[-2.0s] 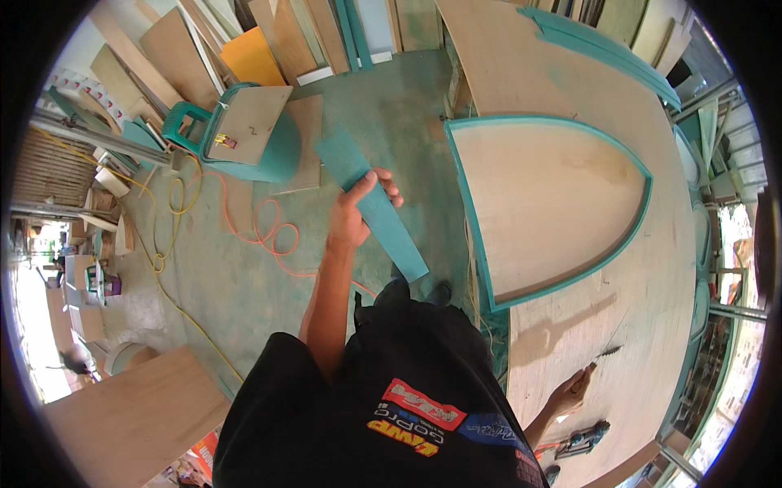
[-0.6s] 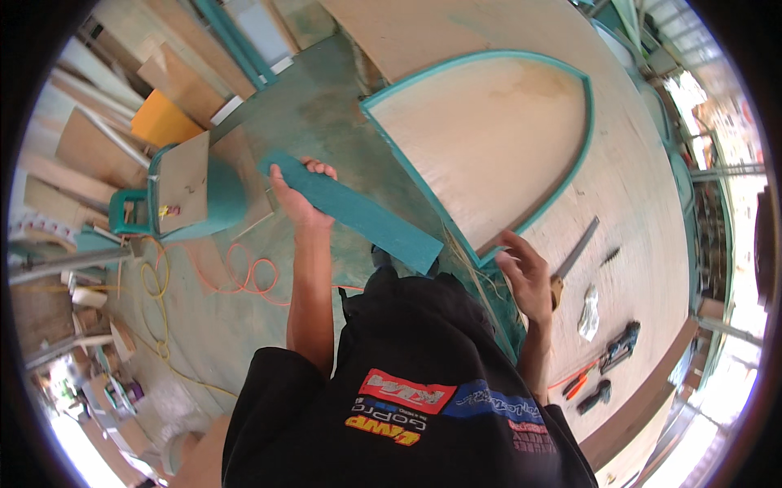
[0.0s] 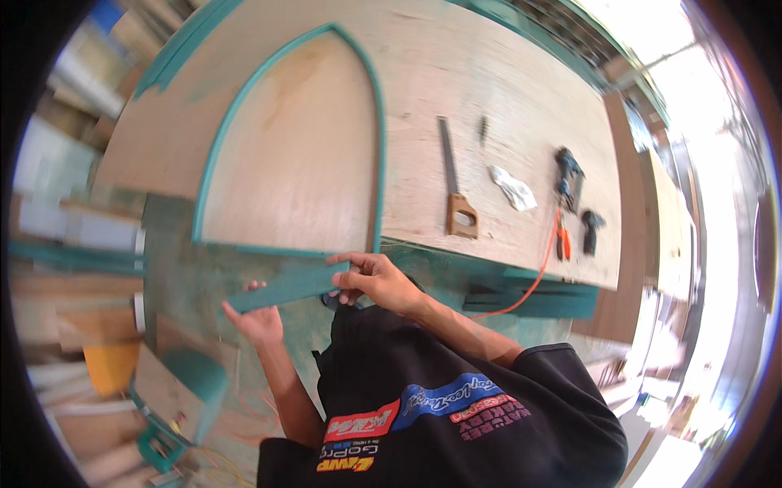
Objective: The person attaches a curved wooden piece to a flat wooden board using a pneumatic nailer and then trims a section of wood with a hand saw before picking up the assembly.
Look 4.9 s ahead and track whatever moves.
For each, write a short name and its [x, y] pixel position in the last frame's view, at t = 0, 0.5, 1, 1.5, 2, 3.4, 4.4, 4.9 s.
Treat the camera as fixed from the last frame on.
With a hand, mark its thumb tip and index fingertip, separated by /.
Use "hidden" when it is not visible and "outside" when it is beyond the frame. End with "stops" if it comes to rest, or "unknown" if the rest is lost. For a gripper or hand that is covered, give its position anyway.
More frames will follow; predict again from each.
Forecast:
short teal wooden strip: [288, 287] [290, 253] [274, 285] [258, 299] [212, 261] [210, 242] [211, 236] [211, 234]
blue pneumatic nailer: [568, 177] [568, 177] [568, 177] [555, 178] [560, 221] [281, 412] [272, 414] [272, 415]
left hand: [223, 302]/[244, 286] [241, 250]/[252, 248] [242, 279]/[245, 289] [211, 298]/[223, 303] [173, 260]/[186, 262] [177, 235]/[192, 240] [179, 230]/[193, 233] [178, 227]/[192, 231]
right hand: [337, 277]/[328, 266] [485, 210]/[480, 212] [547, 182]/[560, 192] [543, 187]/[545, 189] [546, 238]/[546, 244] [290, 404]/[289, 407] [280, 405]/[278, 410] [278, 405]/[278, 408]

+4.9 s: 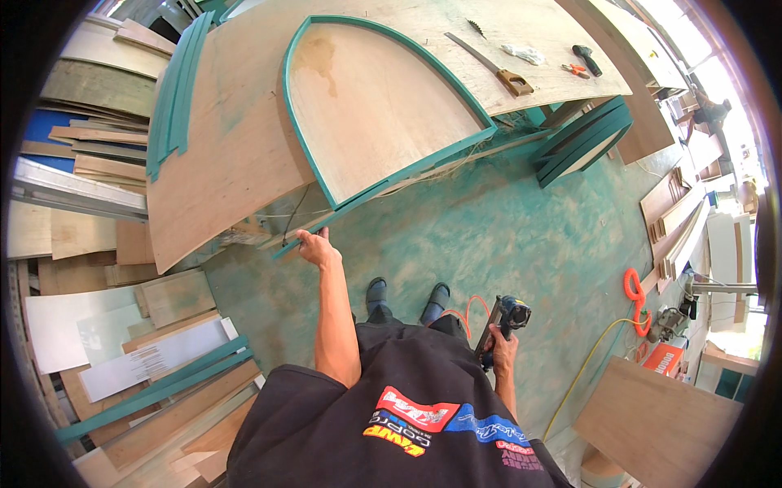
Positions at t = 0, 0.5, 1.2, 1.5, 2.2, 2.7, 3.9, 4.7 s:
short teal wooden strip: [332, 216] [332, 216] [327, 223] [327, 224] [325, 218] [329, 208] [316, 197] [317, 195]
blue pneumatic nailer: [503, 323] [453, 276] [384, 215] [382, 214] [380, 214] [394, 252] [371, 187] [362, 183]
left hand: [295, 229]/[307, 231] [293, 230]/[307, 230] [295, 230]/[310, 226] [300, 230]/[313, 234] [346, 205]/[360, 193] [338, 206]/[352, 190] [347, 178]/[353, 169] [347, 179]/[353, 168]
right hand: [492, 325]/[492, 331] [451, 295]/[456, 292] [378, 227]/[389, 234] [374, 227]/[387, 237] [370, 229]/[382, 241] [397, 264]/[401, 260] [364, 198]/[373, 197] [356, 195]/[363, 190]

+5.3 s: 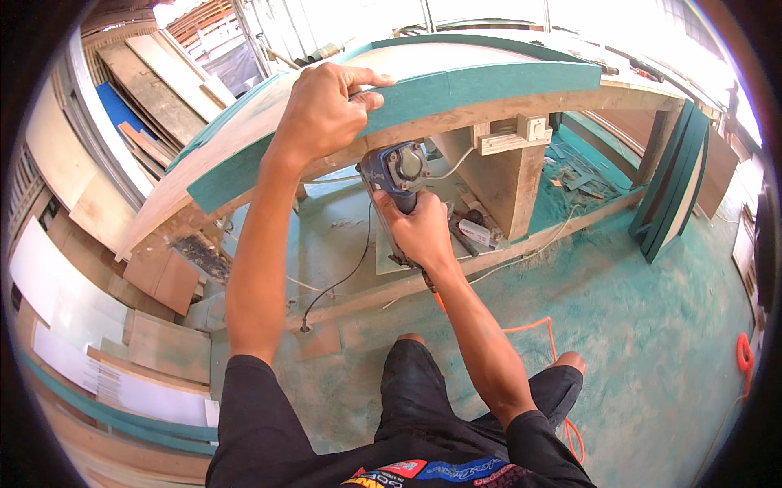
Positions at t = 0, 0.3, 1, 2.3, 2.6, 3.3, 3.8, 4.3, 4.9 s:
short teal wooden strip: [312, 126] [310, 127] [311, 127] [310, 129] [311, 133] [311, 130] [308, 135] [291, 140] [303, 133]
blue pneumatic nailer: [395, 179] [397, 168] [400, 165] [511, 165] [508, 169] [500, 171] [494, 210] [488, 210] [448, 202]
left hand: [373, 101]/[382, 84] [374, 100]/[385, 84] [374, 98]/[382, 86] [377, 98]/[387, 82] [377, 99]/[389, 81] [377, 99]/[388, 82] [366, 101]/[354, 77] [332, 122]/[325, 103] [323, 118]/[324, 103]
right hand: [378, 196]/[395, 204] [384, 186]/[401, 192] [385, 183]/[401, 188] [485, 177]/[491, 172] [476, 182]/[494, 171] [465, 184]/[485, 168] [454, 228]/[473, 210] [450, 231]/[473, 212] [417, 231]/[440, 208]

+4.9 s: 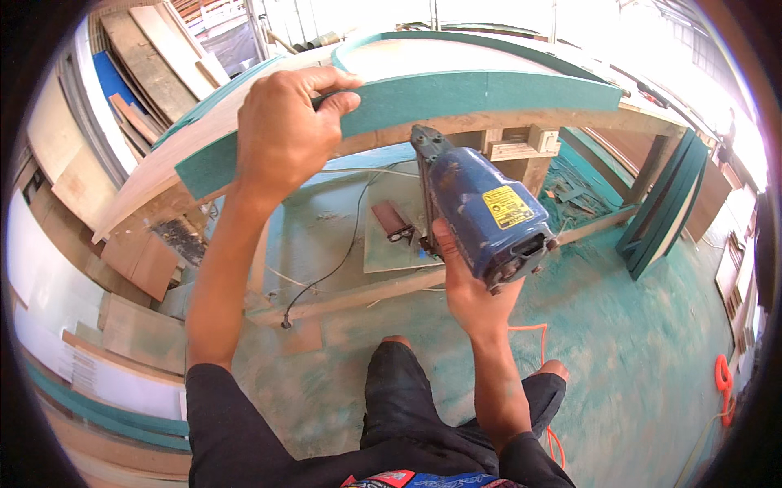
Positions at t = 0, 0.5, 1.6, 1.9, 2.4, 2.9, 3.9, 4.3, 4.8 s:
blue pneumatic nailer: [477, 210] [464, 201] [505, 212] [524, 212] [470, 194] [457, 167] [454, 193] [458, 220] [466, 215]
left hand: [350, 99]/[352, 83] [357, 94]/[359, 77] [341, 107]/[343, 85] [336, 112]/[336, 94] [333, 110]/[317, 105] [343, 107]/[299, 127] [337, 111]/[302, 123] [348, 112]/[335, 112] [352, 111]/[338, 104]
right hand: [441, 238]/[466, 215] [420, 232]/[445, 211] [459, 233]/[482, 217] [475, 252]/[494, 217] [498, 222]/[476, 144] [491, 190]/[457, 116] [498, 205]/[459, 147] [505, 235]/[472, 178] [502, 228]/[477, 171]

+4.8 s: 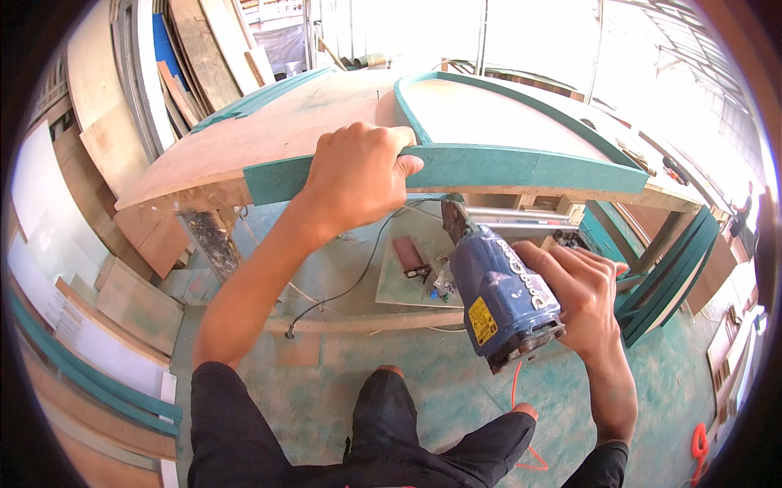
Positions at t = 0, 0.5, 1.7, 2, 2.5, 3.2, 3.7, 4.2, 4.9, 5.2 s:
short teal wooden strip: [391, 168] [383, 168] [385, 168] [388, 167] [385, 166] [382, 165] [390, 167] [395, 200] [438, 221] [378, 256]
blue pneumatic nailer: [501, 283] [492, 251] [501, 248] [501, 247] [500, 245] [499, 242] [505, 345] [576, 455] [673, 356] [700, 310]
left hand: [417, 165]/[402, 154] [374, 167]/[310, 175] [373, 168]/[313, 177] [373, 168]/[308, 177] [373, 169]/[311, 177] [368, 169]/[308, 174] [363, 169]/[303, 177] [357, 196]/[304, 203] [432, 201]/[431, 253] [401, 220]/[400, 282]
right hand: [527, 297]/[519, 249] [521, 261]/[505, 212] [523, 253]/[509, 203] [524, 254]/[510, 205] [523, 250]/[510, 206] [522, 251]/[510, 195] [517, 357]/[515, 327] [568, 469]/[575, 466] outside [696, 302]/[698, 310]

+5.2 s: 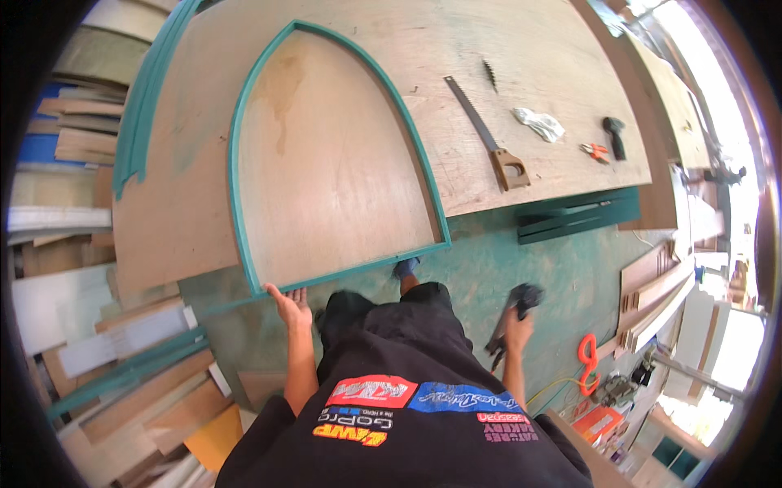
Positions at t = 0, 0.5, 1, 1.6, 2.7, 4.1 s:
short teal wooden strip: [263, 296] [272, 297] [268, 298] [267, 294] [286, 292] [288, 305]
arched plywood panel with teal rim: [332, 165] [332, 155] [329, 150] [323, 157] [325, 179] [238, 195]
blue pneumatic nailer: [516, 315] [585, 175] [569, 179] [575, 164] hidden [251, 196]
wooden-handled hand saw: [489, 140] [489, 140] [489, 140] [489, 140] [511, 144] [201, 301]
left hand: [265, 284]/[281, 282] [293, 286]/[304, 282] [290, 290]/[301, 295] [297, 278]/[311, 283] [314, 285]/[325, 286] [277, 310]/[279, 307]
right hand: [512, 309]/[520, 311] [579, 185]/[592, 174] [565, 186]/[575, 168] [570, 175]/[580, 156] [530, 199]/[522, 205] [240, 322]/[261, 328]

